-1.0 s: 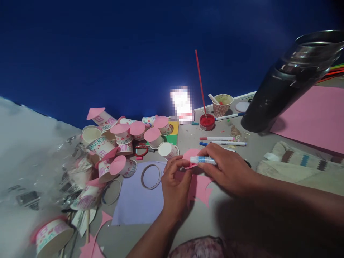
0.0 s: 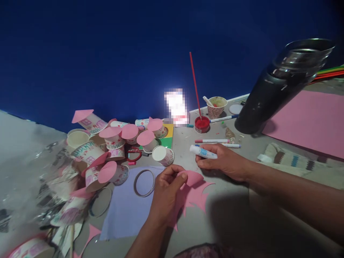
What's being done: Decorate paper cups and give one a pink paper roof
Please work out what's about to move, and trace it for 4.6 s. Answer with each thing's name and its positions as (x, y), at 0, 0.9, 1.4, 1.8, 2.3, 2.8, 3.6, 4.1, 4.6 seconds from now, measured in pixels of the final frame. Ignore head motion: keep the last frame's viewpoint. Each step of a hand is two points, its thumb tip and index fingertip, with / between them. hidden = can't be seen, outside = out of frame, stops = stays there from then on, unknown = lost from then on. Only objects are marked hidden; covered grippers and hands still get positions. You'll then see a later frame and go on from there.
white and blue glue tube: (204, 153) (207, 154) (208, 161) (209, 158) (208, 162) (208, 162) (207, 163) stops
left hand: (190, 171)/(186, 174) (192, 176)/(184, 166) (194, 176)/(185, 166) (195, 175)/(189, 180) (197, 177)/(191, 183) (199, 177)/(193, 179) (193, 174)/(189, 180) (195, 174)/(191, 179) (195, 175)/(188, 182)
right hand: (197, 161)/(202, 161) (201, 169)/(200, 160) (196, 176)/(200, 177) (196, 172)/(200, 174) (197, 176)/(201, 180) (198, 176)/(204, 178) (198, 176)/(206, 178) (198, 175)/(207, 179) (200, 179)/(209, 179)

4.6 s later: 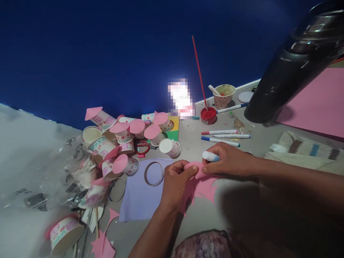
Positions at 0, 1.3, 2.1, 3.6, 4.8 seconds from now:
white and blue glue tube: (211, 157) (212, 151) (212, 147) (214, 144) (227, 113)
pink paper cone roof: (198, 171) (201, 169) (201, 167) (196, 167) (188, 162)
left hand: (198, 166)/(192, 173) (194, 162)/(194, 168) (193, 161)/(191, 168) (191, 164)/(189, 162) (183, 157)/(176, 159)
right hand: (204, 170)/(213, 170) (204, 165)/(208, 168) (201, 163)/(207, 164) (202, 155)/(205, 159) (219, 119)/(223, 117)

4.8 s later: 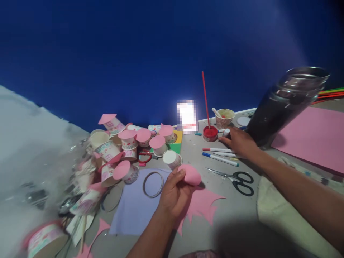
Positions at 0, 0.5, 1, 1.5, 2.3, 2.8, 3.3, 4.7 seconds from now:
pink paper cone roof: (190, 175) (185, 178) (198, 175) (200, 179) (199, 171) (200, 174) (198, 182) (197, 184)
left hand: (186, 169)/(179, 171) (182, 172)/(177, 173) (185, 175)/(188, 177) (196, 185)/(196, 176) (193, 177)/(193, 172) (190, 170)/(198, 172) (191, 175)/(192, 185) (198, 176)/(199, 172)
right hand: (219, 138)/(223, 136) (227, 145)/(236, 150) (204, 174)/(207, 173) (207, 174)/(209, 176) (205, 173)/(200, 175) (205, 168)/(206, 174) (202, 175)/(211, 181) (213, 155)/(221, 162)

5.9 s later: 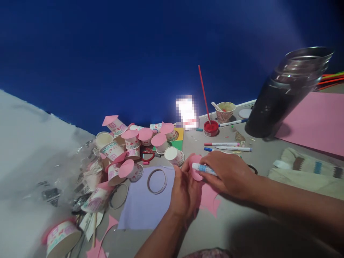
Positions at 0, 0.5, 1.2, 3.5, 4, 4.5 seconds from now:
left hand: (178, 160)/(195, 156) (185, 174)/(196, 156) (181, 172)/(195, 153) unknown

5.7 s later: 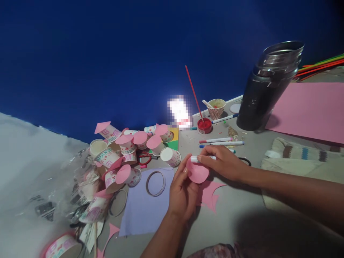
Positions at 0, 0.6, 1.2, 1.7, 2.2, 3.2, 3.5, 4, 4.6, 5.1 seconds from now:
white and blue glue tube: (204, 159) (210, 149) (210, 146) (210, 144) (215, 160) (218, 170) (212, 167) (206, 150) (211, 158) (215, 153)
white paper cup with drawn window and flowers: (170, 157) (170, 157) (170, 157) (173, 157) (189, 174) (193, 167) (192, 156) (181, 159) (187, 170) (193, 173)
left hand: (188, 165)/(190, 155) (179, 158)/(193, 157) (174, 168)/(162, 157) (176, 159)/(168, 152) (180, 173)/(190, 157) (187, 180)/(173, 155) (182, 168)/(187, 168) (173, 164)/(174, 165) (172, 168)/(175, 179) (179, 170)/(182, 167)
right hand: (196, 158)/(204, 165) (203, 139)/(204, 154) (205, 137)/(206, 150) (205, 136)/(209, 147) (210, 186)/(191, 150) (204, 180)/(194, 150) (205, 166)/(198, 144) (206, 152)/(200, 141) (203, 162)/(205, 159) (205, 156)/(208, 155)

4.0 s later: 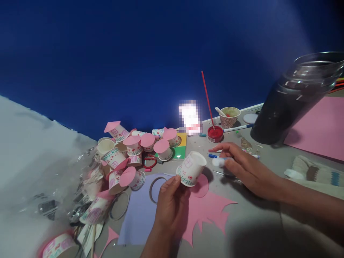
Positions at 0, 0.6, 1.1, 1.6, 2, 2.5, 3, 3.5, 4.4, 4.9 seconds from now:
white and blue glue tube: (220, 163) (228, 174) (233, 169) (228, 173) (228, 178) (231, 167) (230, 168) (227, 169) (219, 187) (220, 180)
white paper cup with drawn window and flowers: (191, 168) (197, 181) (206, 187) (193, 178) (192, 176) (202, 185) (202, 182) (197, 181) (192, 179) (190, 177)
left hand: (183, 174)/(183, 174) (181, 177)/(183, 189) (191, 182)/(192, 178) (176, 177)/(179, 171) (168, 175)/(179, 170) (187, 199)/(194, 174) (197, 207)/(191, 174) (184, 200)/(192, 169) (163, 173)/(180, 166) (162, 171)/(188, 163)
right hand: (221, 164)/(213, 151) (219, 177)/(221, 173) (222, 171)/(224, 169) (222, 173)/(223, 171) (222, 183)/(219, 178) (225, 168)/(223, 166) (225, 171)/(221, 167) (225, 173)/(218, 170) (232, 195)/(221, 201) (233, 189)/(217, 191)

